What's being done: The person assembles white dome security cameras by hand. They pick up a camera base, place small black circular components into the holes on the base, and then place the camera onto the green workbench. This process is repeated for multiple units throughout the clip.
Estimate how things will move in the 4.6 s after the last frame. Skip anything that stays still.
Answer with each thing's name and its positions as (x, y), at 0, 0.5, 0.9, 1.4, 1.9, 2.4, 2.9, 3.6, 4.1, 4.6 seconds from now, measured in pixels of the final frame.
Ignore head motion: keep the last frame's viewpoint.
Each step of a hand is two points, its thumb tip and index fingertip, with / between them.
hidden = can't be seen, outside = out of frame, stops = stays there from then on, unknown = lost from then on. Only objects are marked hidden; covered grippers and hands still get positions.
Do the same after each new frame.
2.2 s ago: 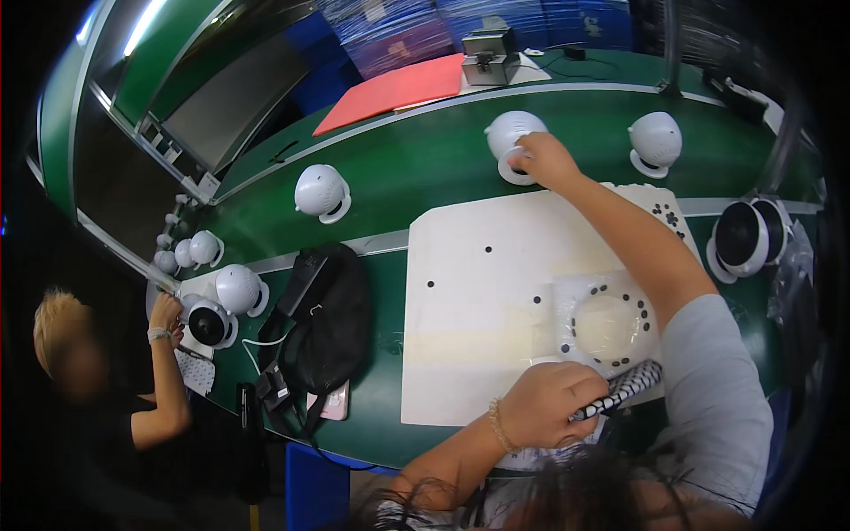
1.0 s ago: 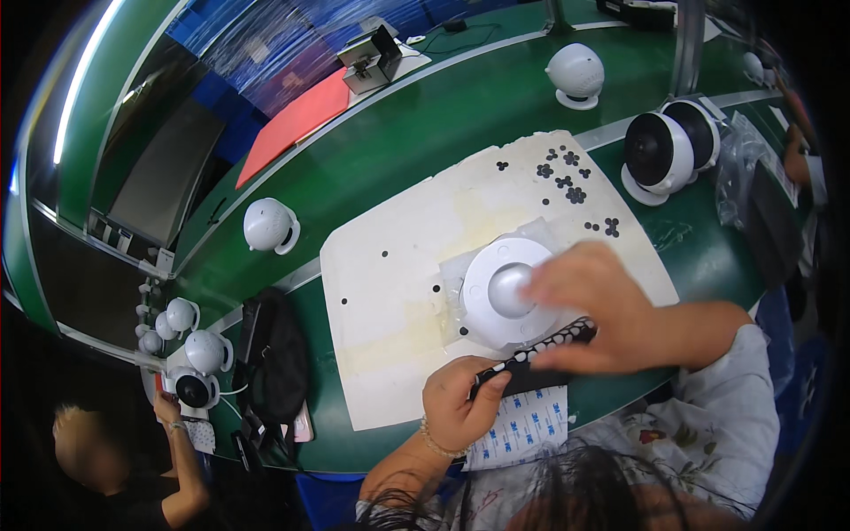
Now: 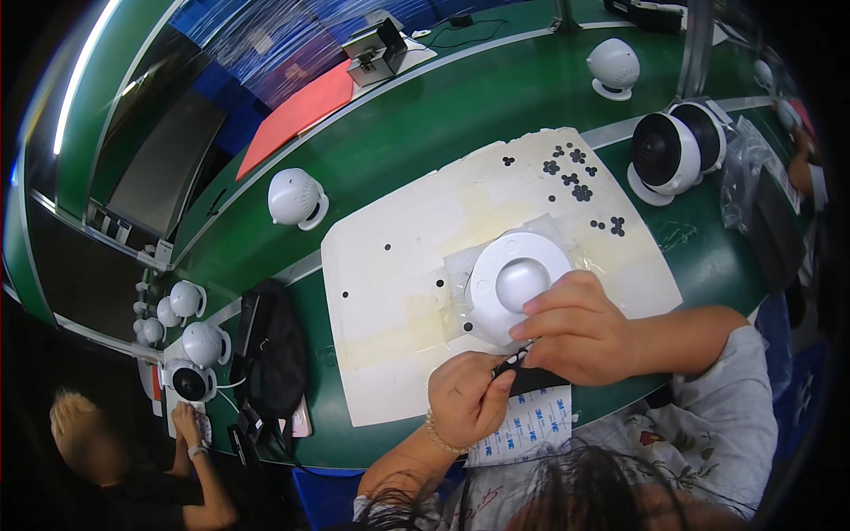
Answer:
white dome camera: (518, 283) (518, 283) (518, 283) (518, 283) (518, 283) (524, 287) (520, 287) (510, 288) (495, 302) (485, 305)
sheet of black adhesive pads: (529, 372) (522, 380) (510, 383) (542, 354) (521, 384) (563, 347) (563, 350) (559, 348) (552, 357) (548, 360)
left hand: (511, 369)/(505, 363) (520, 376)/(495, 372) (519, 379)/(487, 374) (512, 367)/(491, 365) (502, 376)/(483, 385) (522, 376)/(490, 393) (529, 378)/(497, 394) (528, 369)/(499, 384) stops
right hand: (536, 365)/(536, 357) (524, 374)/(500, 358) (522, 382)/(490, 374) (557, 311)/(548, 232) (531, 417)/(511, 399) (543, 245)/(524, 171) (543, 257)/(524, 187) (547, 266)/(518, 224) (509, 287)/(475, 246) (508, 296)/(472, 276)

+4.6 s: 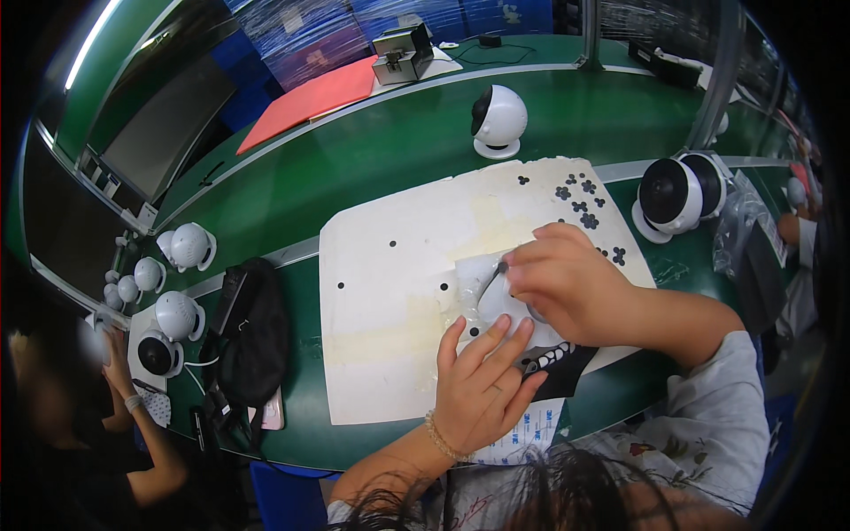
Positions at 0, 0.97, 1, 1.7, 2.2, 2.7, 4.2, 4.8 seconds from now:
white dome camera: (513, 305) (533, 289) (533, 289) (534, 289) (533, 292) (526, 299) (537, 293) (545, 288)
white dome camera: (498, 121) (498, 121) (498, 121) (498, 121) (578, 104) (564, 111) (636, 227) (636, 227)
sheet of black adhesive pads: (556, 369) (550, 374) (550, 374) (550, 374) (559, 366) (560, 369) (520, 370) (538, 367)
left hand: (536, 377)/(505, 389) (522, 378)/(502, 380) (523, 379)/(503, 380) (520, 379)/(503, 378) (517, 378)/(494, 381) (521, 376)/(502, 373) (482, 378)/(479, 366) (492, 387)/(510, 370)
right hand: (530, 300)/(503, 275) (561, 336)/(566, 327) (560, 335)/(566, 327) (561, 334)/(558, 313) (552, 106)/(603, 87) (582, 119)/(601, 100) (602, 334)/(601, 328) (579, 311)/(579, 305)

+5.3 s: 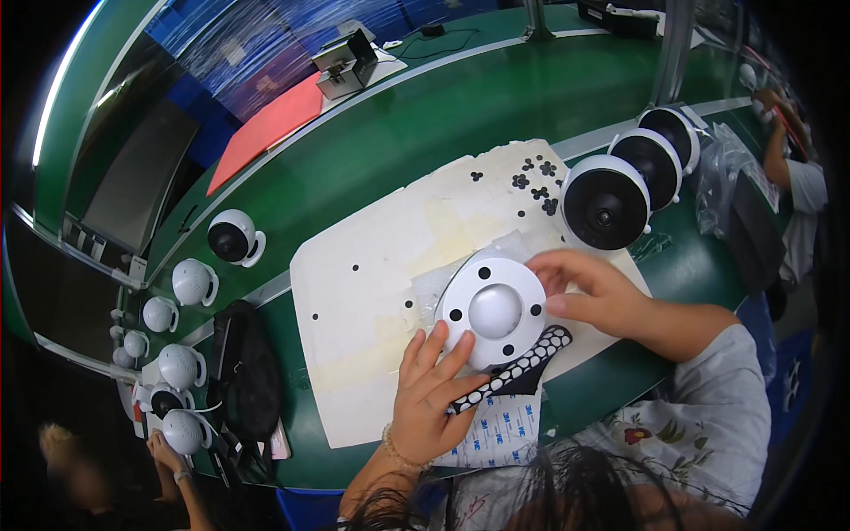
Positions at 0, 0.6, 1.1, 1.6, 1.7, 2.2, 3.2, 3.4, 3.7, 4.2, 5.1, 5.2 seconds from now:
white dome camera: (490, 308) (382, 113) (465, 101) stops
white dome camera: (194, 283) (194, 283) (194, 283) (194, 283) (194, 283) (194, 283) (194, 283) (194, 283) (194, 283) (276, 220) (465, 322) (466, 323)
sheet of black adhesive pads: (515, 370) (491, 383) (397, 397) (368, 352) (372, 353) (379, 357) (373, 348) (372, 351) (367, 348) (380, 354) (428, 423) (433, 417)
left hand: (467, 395)/(482, 378) (452, 397)/(454, 383) (368, 382)/(364, 365) (343, 346)/(336, 331) (350, 345)/(342, 325) (361, 349)/(354, 321) (348, 334)/(346, 315) (309, 328)/(334, 312) (342, 343)/(331, 316) (365, 351)/(357, 332) (393, 423)/(379, 404) (399, 418)/(384, 401)
right hand: (546, 311)/(531, 290) (422, 148)/(416, 139) (407, 194)/(405, 191) (340, 269)/(338, 265) (348, 287)/(347, 279) (370, 299)/(360, 289) (379, 332)/(372, 316) (379, 333)/(372, 318) (368, 333)/(366, 321) (294, 278)/(299, 253) (483, 286)/(472, 273) (488, 294)/(480, 270)

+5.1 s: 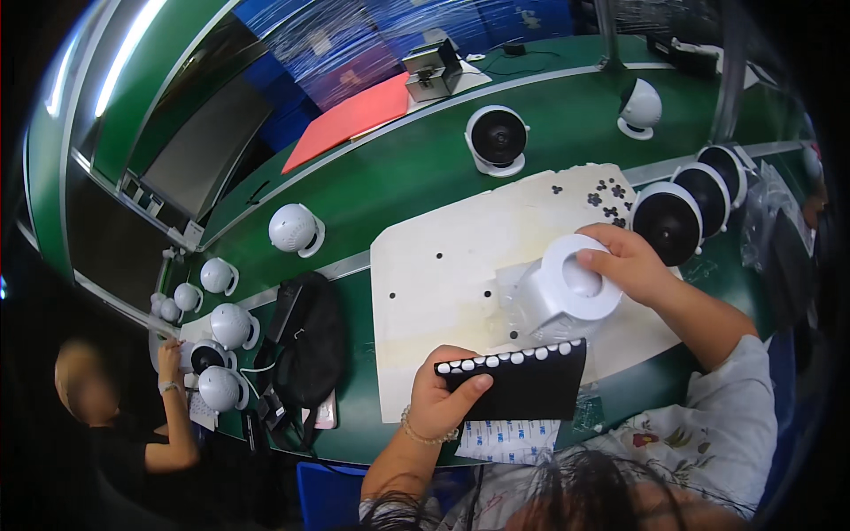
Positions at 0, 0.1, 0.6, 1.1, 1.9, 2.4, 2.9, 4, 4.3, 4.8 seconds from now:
sheet of black adhesive pads: (521, 382) (526, 376) (562, 345) (547, 359) (550, 357) (549, 370) (552, 366) (566, 365) stops
left hand: (487, 381)/(474, 361) (494, 376)/(480, 357) (522, 355)/(505, 348) (512, 366)/(497, 361) (516, 360)/(501, 357) (528, 368)/(520, 363) (533, 367)/(522, 360) (525, 383)/(534, 369) (530, 396)/(539, 370) (531, 394)/(542, 366)
right hand: (580, 257)/(569, 249) (585, 264)/(576, 247) (607, 334)/(594, 295) (607, 341)/(605, 330) (611, 320)/(620, 292) (596, 364)/(588, 361) (599, 363)/(584, 350) (602, 263)/(589, 226) (568, 272)/(559, 212) (588, 291)/(581, 278)

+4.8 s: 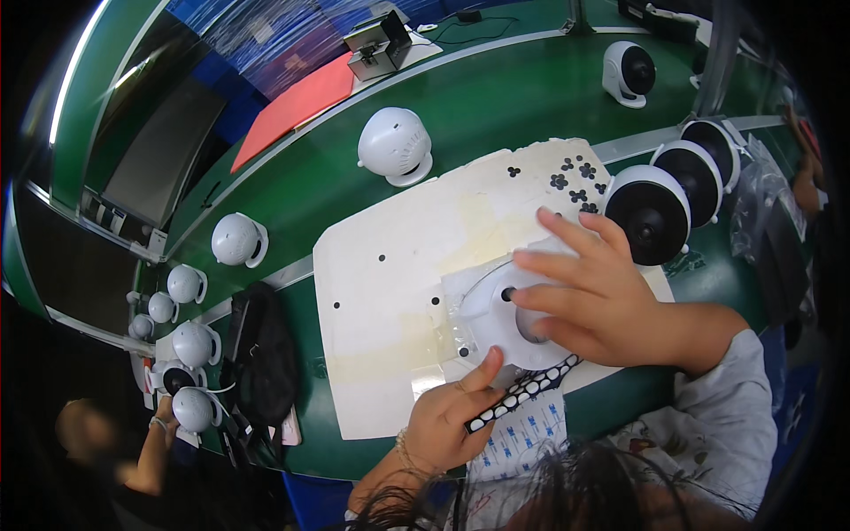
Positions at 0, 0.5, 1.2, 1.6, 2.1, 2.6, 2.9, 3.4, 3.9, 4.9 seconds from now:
white dome camera: (518, 316) (518, 315) (531, 309) (537, 308) (543, 301) (546, 299) (543, 303) (553, 299) (487, 97) (540, 75)
white dome camera: (394, 146) (394, 146) (394, 146) (394, 146) (394, 146) (394, 146) (394, 146) (394, 146) (394, 146) (588, 82)
sheet of black adhesive pads: (523, 393) (518, 395) (506, 396) (535, 379) (531, 382) (532, 378) (535, 381) (522, 379) (515, 364) (488, 368)
left hand: (489, 418)/(498, 393) (489, 411)/(498, 393) (499, 403)/(500, 390) (498, 400)/(497, 388) (497, 401)/(499, 388) (493, 397)/(496, 384) (498, 402)/(502, 387) (483, 401)/(489, 383) (473, 379)/(471, 367) (420, 237)/(366, 194)
right hand: (549, 320)/(540, 308) (549, 357)/(549, 350) (557, 390)/(554, 376) (591, 330)/(587, 323) (588, 337)/(586, 321) (596, 341)/(584, 312) (594, 364)/(580, 334) (583, 318)/(559, 293) (483, 146)/(479, 135) (607, 98)/(585, 68)

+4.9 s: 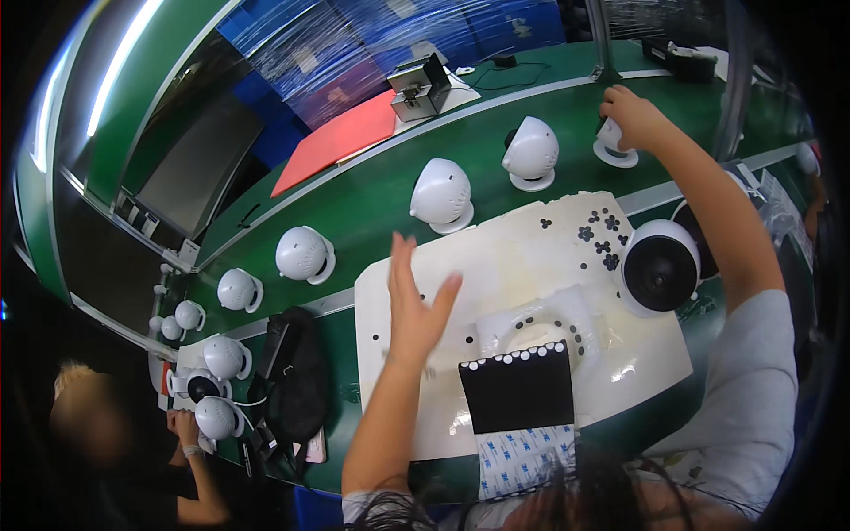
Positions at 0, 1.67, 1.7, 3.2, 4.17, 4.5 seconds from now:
white dome camera: (615, 139) hidden hidden (315, 384) stops
white dome camera: (305, 254) (340, 242) (345, 237) (534, 366) (531, 383) (531, 383)
sheet of black adhesive pads: (518, 390) (518, 390) (518, 390) (518, 390) (521, 421) (520, 428)
left hand: (462, 280)/(413, 238) (350, 256)/(311, 212) (359, 249)/(319, 204) (491, 449)/(468, 384) (486, 446)/(468, 412) (502, 450)/(474, 415)
right hand: (630, 148)/(610, 119) (441, 381)/(426, 347) (448, 388)/(434, 355) (571, 345)/(546, 326) (565, 431)/(556, 393) (563, 427)/(556, 407)

